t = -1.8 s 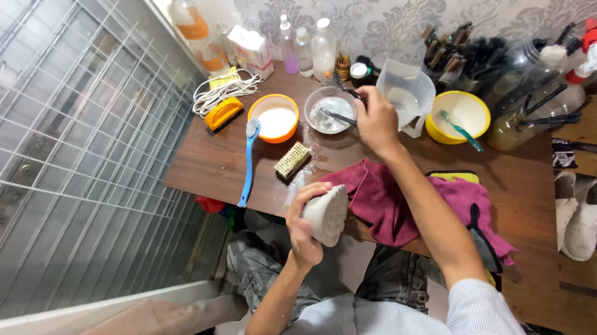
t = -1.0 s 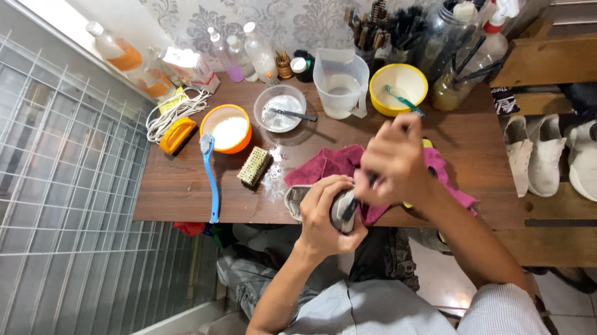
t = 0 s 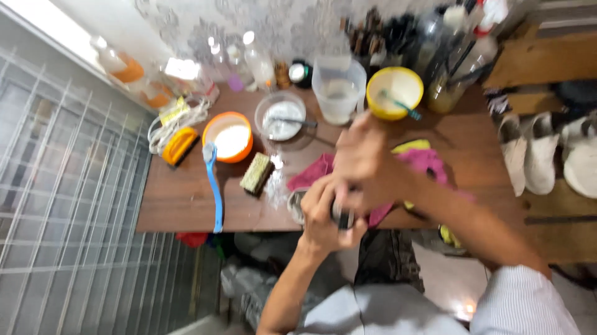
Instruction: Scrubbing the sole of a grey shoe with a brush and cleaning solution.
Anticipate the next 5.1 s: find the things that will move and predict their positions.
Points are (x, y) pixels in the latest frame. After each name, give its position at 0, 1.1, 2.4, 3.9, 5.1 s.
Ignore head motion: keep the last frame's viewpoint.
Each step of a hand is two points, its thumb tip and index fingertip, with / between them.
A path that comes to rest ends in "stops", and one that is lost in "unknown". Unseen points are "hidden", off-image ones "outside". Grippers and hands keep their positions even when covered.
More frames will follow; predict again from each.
grey shoe: (338, 210) (337, 213) (339, 209) (325, 209) (319, 222)
black scrubbing brush: (349, 207) (357, 179) (350, 201) (343, 192) (343, 248)
left hand: (362, 219)/(348, 188) (354, 220)/(346, 187) (359, 213)/(348, 182) (343, 218)/(333, 185) (357, 249)/(329, 226)
right hand: (332, 186)/(351, 182) (355, 151)/(372, 156) (337, 187)/(352, 170) (338, 163)/(356, 166) (344, 219)/(360, 225)

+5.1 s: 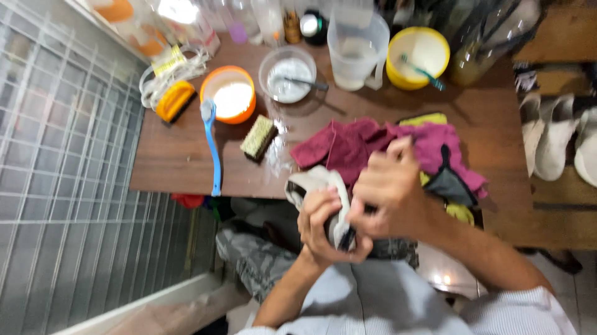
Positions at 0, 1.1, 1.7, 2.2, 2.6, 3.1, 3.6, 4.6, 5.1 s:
grey shoe: (328, 200) (327, 188) (333, 182) (338, 177) (343, 161) (339, 163) (336, 167) (336, 180) (335, 181)
black scrubbing brush: (353, 229) (338, 208) (347, 199) (350, 201) (359, 178) (357, 183) (355, 169) (354, 171) (343, 201)
left hand: (368, 231)/(340, 205) (298, 193)/(339, 162) (310, 178)/(343, 159) (316, 174)/(346, 155) (325, 156)/(350, 136) (320, 158)/(346, 142) (316, 159)/(345, 144) (313, 170)/(345, 154) (315, 177)/(345, 159)
right hand: (355, 198)/(373, 206) (345, 177)/(359, 190) (360, 164)/(371, 182) (363, 172)/(375, 186) (369, 148)/(383, 160) (368, 153)/(380, 167) (373, 140)/(383, 155) (363, 139)/(379, 154) (349, 169)/(365, 184)

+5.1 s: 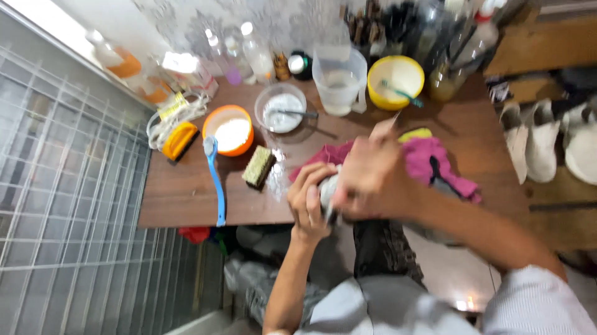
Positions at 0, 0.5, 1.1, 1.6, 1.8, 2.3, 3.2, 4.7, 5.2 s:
grey shoe: (327, 191) (322, 205) (324, 215) (306, 212) (297, 206) (310, 200) hidden (273, 206) (280, 207)
black scrubbing brush: (336, 208) (338, 198) (338, 206) (320, 182) (353, 145) (420, 138) (348, 252) (395, 111) (287, 114)
bright magenta cloth: (433, 165) (433, 165) (433, 165) (433, 165) (433, 165) (415, 155) (297, 198) (392, 164) (408, 159)
left hand: (308, 189)/(335, 170) (300, 202)/(327, 180) (303, 210)/(330, 188) (272, 217)/(299, 192) (257, 213)/(283, 189) (273, 201)/(300, 181) (275, 189)/(295, 174) (234, 211)/(253, 189) (238, 211)/(261, 194)
right hand: (338, 177)/(354, 191) (340, 168)/(352, 167) (335, 177)/(352, 186) (326, 158)/(335, 173) (341, 157)/(362, 152) (420, 152)/(431, 145) (313, 233)/(299, 224) (395, 136)/(404, 113) (297, 114)/(297, 110)

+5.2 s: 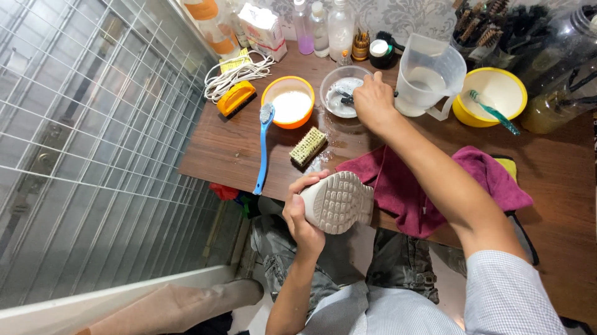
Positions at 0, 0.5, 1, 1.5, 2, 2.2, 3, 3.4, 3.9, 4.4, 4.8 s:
grey shoe: (337, 202) (326, 196) (331, 206) (353, 210) (360, 208) (362, 211) (361, 219) (361, 228) (357, 228) (350, 216) (347, 209)
black scrubbing brush: (352, 98) (354, 96) (344, 196) (365, 197) (378, 180) (375, 184) (370, 218) (373, 190) (365, 202) (359, 211) (364, 172)
left hand: (295, 194)/(320, 181) (284, 184)/(309, 175) (304, 191)/(326, 180) (327, 195)/(357, 185) (333, 192)/(361, 182) (334, 192)/(363, 185) (337, 206)/(365, 193) (334, 217)/(356, 203) (334, 213)/(357, 201) (326, 201)/(352, 189) (319, 187)/(346, 180)
right hand: (362, 101)/(363, 97) (367, 101)/(367, 99) (342, 170)/(360, 181) (373, 166)/(384, 178) (384, 153)/(395, 167) (384, 154)/(397, 170) (373, 189)/(388, 203) (380, 169)/(387, 186) (376, 179)/(380, 193) (369, 182)/(372, 197) (374, 150)/(384, 171)

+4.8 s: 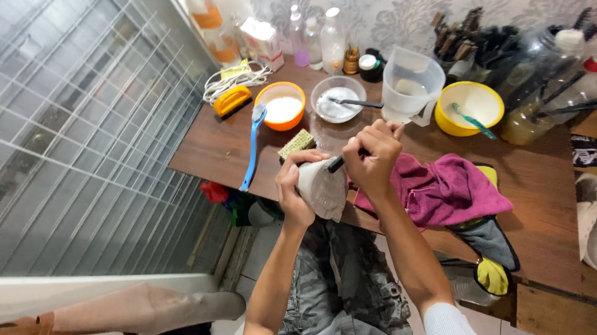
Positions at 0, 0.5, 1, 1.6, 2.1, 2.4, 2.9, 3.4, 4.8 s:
black scrubbing brush: (343, 160) (329, 172) (325, 186) (347, 167) (344, 170) (323, 201) (320, 201) (342, 179) (347, 171)
left hand: (295, 164)/(323, 162) (291, 165)/(317, 162) (293, 166)/(322, 161) (308, 173)/(335, 169) (308, 173)/(334, 169) (297, 172)/(324, 167) (292, 170)/(320, 168) (299, 169)/(328, 171) (303, 167)/(332, 163)
right hand: (353, 139)/(362, 160) (341, 148)/(350, 165) (342, 161)/(349, 177) (365, 147)/(370, 164) (358, 147)/(365, 168) (335, 173)/(341, 191) (327, 174)/(339, 190) (352, 150)/(361, 166) (355, 144)/(365, 159)

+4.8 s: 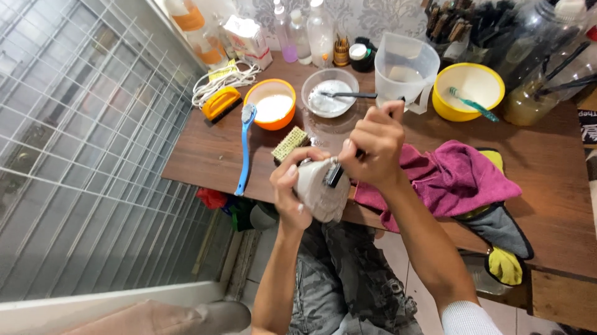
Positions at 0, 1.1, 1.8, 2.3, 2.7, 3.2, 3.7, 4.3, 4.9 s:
grey shoe: (322, 190) (323, 181) (318, 185) (319, 186) (311, 187) (315, 195) (314, 194) (311, 185) (309, 195)
black scrubbing brush: (340, 168) (341, 193) (335, 176) (340, 164) (343, 158) (346, 149) (344, 163) (319, 214) (340, 143)
left hand: (292, 168)/(323, 161) (297, 170)/(323, 158) (289, 166)/(319, 159) (289, 164)/(320, 158) (275, 167)/(307, 162) (280, 184)/(313, 175) (282, 176)/(313, 172) (289, 167)/(318, 162) (269, 182)/(298, 172)
right hand: (346, 139)/(359, 154) (351, 158)/(365, 177) (325, 180)/(341, 186) (350, 134)/(364, 153) (354, 131)/(367, 153) (359, 127)/(368, 145) (356, 136)/(366, 151) (323, 182)/(341, 194) (350, 118)/(363, 134)

